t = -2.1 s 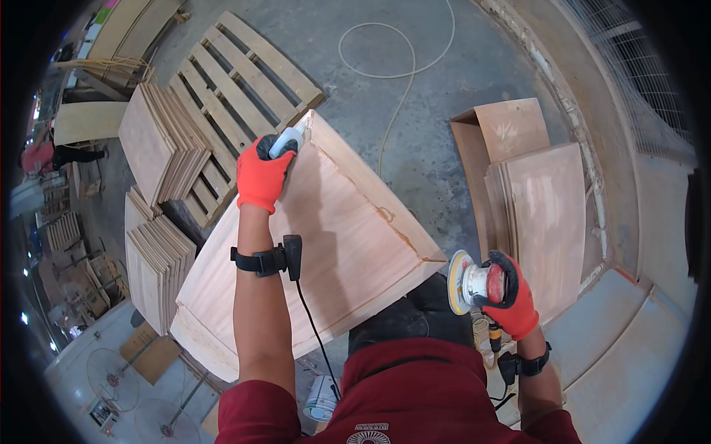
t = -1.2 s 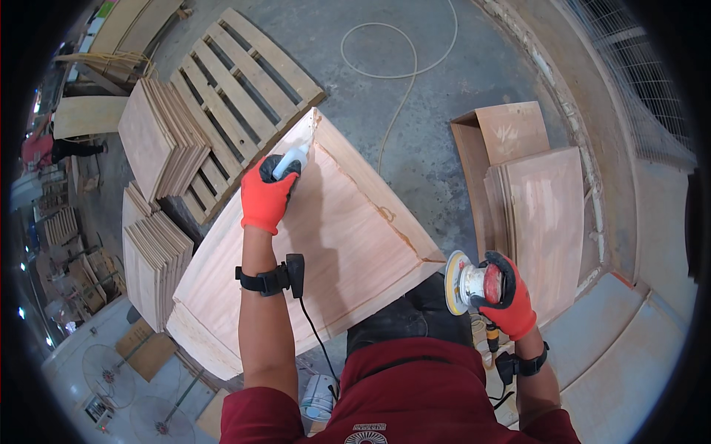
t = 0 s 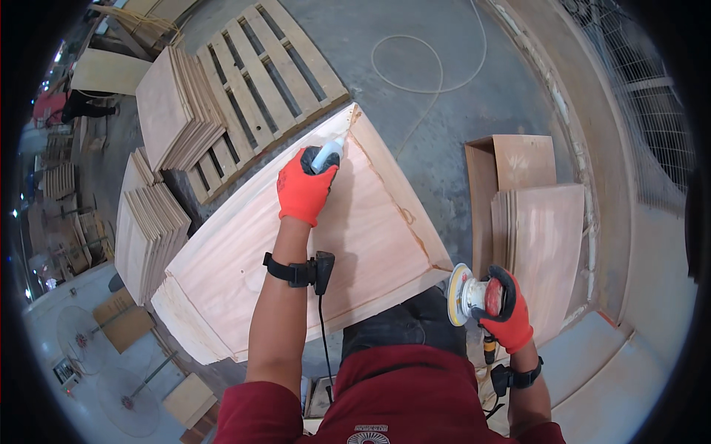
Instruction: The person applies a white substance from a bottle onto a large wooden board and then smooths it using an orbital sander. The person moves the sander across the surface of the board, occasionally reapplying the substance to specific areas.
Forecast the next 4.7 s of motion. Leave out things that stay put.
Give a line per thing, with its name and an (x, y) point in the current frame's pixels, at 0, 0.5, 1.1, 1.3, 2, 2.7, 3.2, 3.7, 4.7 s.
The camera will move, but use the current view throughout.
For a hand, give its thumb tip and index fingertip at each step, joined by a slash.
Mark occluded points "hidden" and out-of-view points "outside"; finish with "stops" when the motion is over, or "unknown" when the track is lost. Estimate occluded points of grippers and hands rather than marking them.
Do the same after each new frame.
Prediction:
small white glue bottle: (327, 155) (316, 166) (297, 186) (290, 192) (268, 212) (245, 229) (231, 241) (220, 254) (223, 251)
red and silver orbital sander: (477, 295) (478, 292) (477, 287) (473, 289) (443, 302) (419, 314) (401, 322) (395, 328) (383, 341)
left hand: (334, 166)/(323, 159) (323, 176)/(311, 169) (306, 195)/(295, 189) (299, 199)/(290, 194) (276, 221)/(268, 215) (253, 237)/(247, 233) (238, 249)/(231, 244) (226, 261)/(221, 258) (231, 259)/(227, 257)
right hand: (473, 316)/(494, 271) (476, 314)/(495, 266) (478, 310)/(490, 260) (474, 312)/(485, 260) (450, 325)/(454, 270) (426, 337)/(429, 280) (407, 346)/(408, 290) unknown

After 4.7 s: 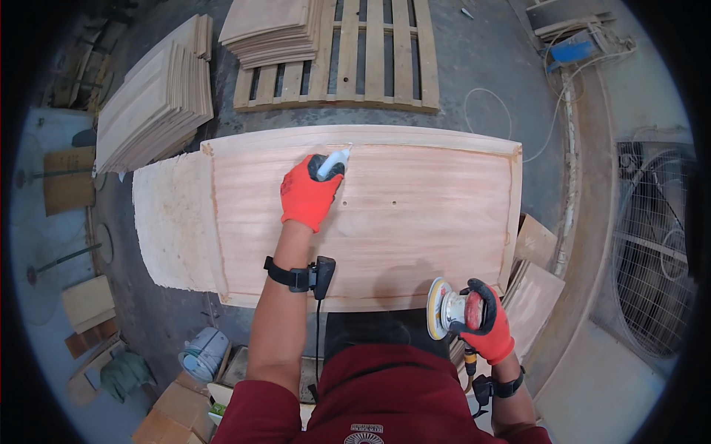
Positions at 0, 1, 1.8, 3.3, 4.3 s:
small white glue bottle: (333, 163) (283, 170) (245, 176) (228, 180) (286, 172)
red and silver orbital sander: (455, 309) (426, 302) (402, 304) (395, 305) (424, 310)
left hand: (340, 176)/(330, 170) (290, 180)/(281, 175) (250, 187)/(243, 183) (232, 188)/(225, 187) (292, 183)/(282, 179)
right hand: (453, 331)/(473, 284) (427, 326)/(444, 271) (406, 329)/(420, 272) (399, 329)/(412, 273) (424, 334)/(444, 282)

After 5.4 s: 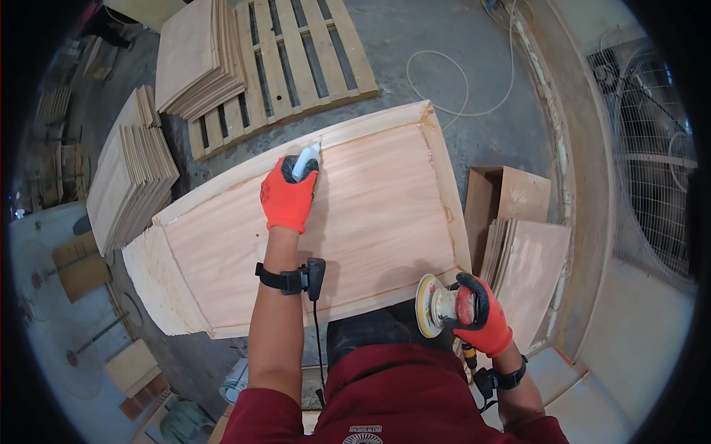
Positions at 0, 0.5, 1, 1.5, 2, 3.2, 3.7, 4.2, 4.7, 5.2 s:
small white glue bottle: (306, 162) (325, 150) (348, 137) (375, 124) (363, 133) (288, 164) (268, 173) (243, 185) (224, 195) (209, 204)
red and silver orbital sander: (446, 305) (451, 296) (457, 290) (455, 290) (451, 291) (410, 303) (392, 305) (368, 314) (349, 317) (332, 319)
left hand: (314, 169)/(301, 164) (335, 159)/(322, 153) (360, 145)/(348, 139) (385, 134)/(372, 128) (373, 142)/(360, 138) (292, 170)/(283, 173) (270, 183)/(261, 183) (243, 196)/(236, 195) (222, 203)/(216, 205) (209, 214)/(204, 213)
right hand: (448, 326)/(463, 279) (454, 319)/(468, 270) (458, 313)/(475, 266) (456, 312)/(475, 265) (451, 313)/(470, 265) (414, 327)/(426, 272) (398, 329)/(407, 273) (376, 338)/(382, 279) (359, 341)/(359, 281) (344, 344)/(341, 285)

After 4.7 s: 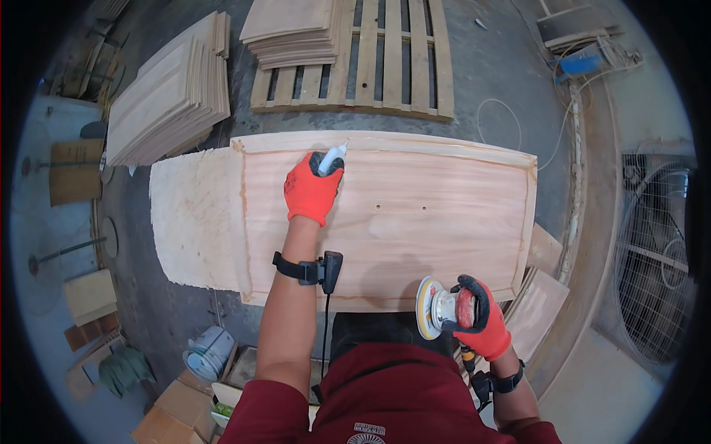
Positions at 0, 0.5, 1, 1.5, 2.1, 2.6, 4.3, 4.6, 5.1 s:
small white glue bottle: (332, 159) (305, 161) (284, 163) (260, 167) (193, 216) (194, 228) (191, 218) stops
red and silver orbital sander: (446, 307) (433, 308) (427, 309) (423, 314) (419, 313) (431, 316) (264, 303) (269, 296) (263, 294)
left hand: (340, 167)/(327, 166) (316, 172)/(305, 168) (295, 172)/(284, 171) (268, 174)/(260, 172) (188, 217)/(189, 212) (183, 227)/(174, 224) (235, 265)/(269, 277) (239, 263)/(268, 281) (240, 261)/(270, 279)
right hand: (447, 330)/(465, 279) (437, 331)/(452, 279) (430, 332)/(446, 279) (425, 336)/(443, 283) (421, 334)/(437, 290) (429, 338)/(444, 295) (271, 324)/(261, 293) (271, 313)/(262, 284) (267, 310)/(260, 282)

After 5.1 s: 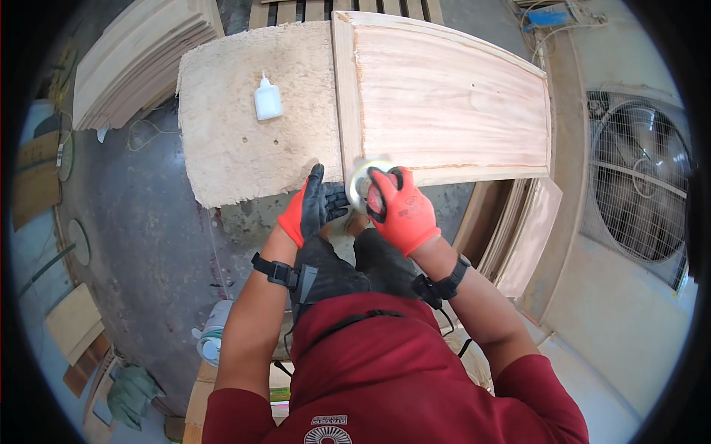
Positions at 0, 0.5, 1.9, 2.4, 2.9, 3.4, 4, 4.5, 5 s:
red and silver orbital sander: (372, 191) (366, 176) (365, 80) (353, 48) (363, 20) (397, 26) (400, 24) (470, 39) (523, 69)
left hand: (318, 165)/(354, 185) (318, 165)/(351, 185) (331, 169)/(349, 189) (353, 197)/(344, 208) (351, 200)/(347, 208) (347, 200)/(340, 209) (335, 205)/(335, 212) (322, 208)/(314, 220) (313, 216)/(303, 225)
right hand: (374, 214)/(372, 174) (368, 199)/(369, 156) (368, 97)/(370, 59) (358, 62)/(356, 28) (359, 29)/(367, 2) (397, 33)/(408, 10) (398, 32)/(410, 14) (468, 42)/(481, 32) (523, 67)/(536, 63)

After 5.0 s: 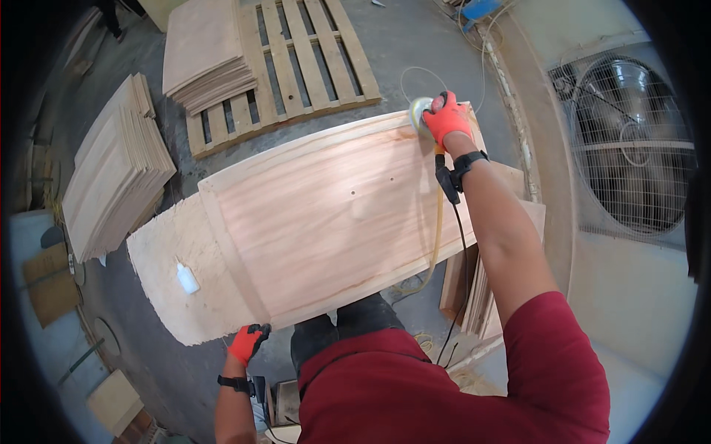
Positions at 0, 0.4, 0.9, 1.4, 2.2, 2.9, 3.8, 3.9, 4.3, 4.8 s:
red and silver orbital sander: (428, 113) (302, 143) (230, 275) (338, 285) (472, 213) (382, 280) (337, 301) (339, 300) (420, 254) (496, 214)
left hand: (265, 331)/(261, 337) (273, 324)/(270, 331) (254, 326)/(257, 318) (261, 276)/(244, 250) (274, 286)/(249, 248) (281, 276)/(249, 243) (288, 276)/(256, 242) (287, 277)/(255, 243) (278, 279)/(245, 242) (269, 266)/(235, 246)
right hand: (426, 113)/(443, 96) (303, 153)/(310, 119) (240, 286)/(222, 259) (342, 302)/(340, 269) (469, 220)/(485, 198) (387, 295)/(377, 269) (354, 313)/(340, 287) (353, 314)/(337, 289) (421, 269)/(425, 239) (492, 226)/(505, 201)

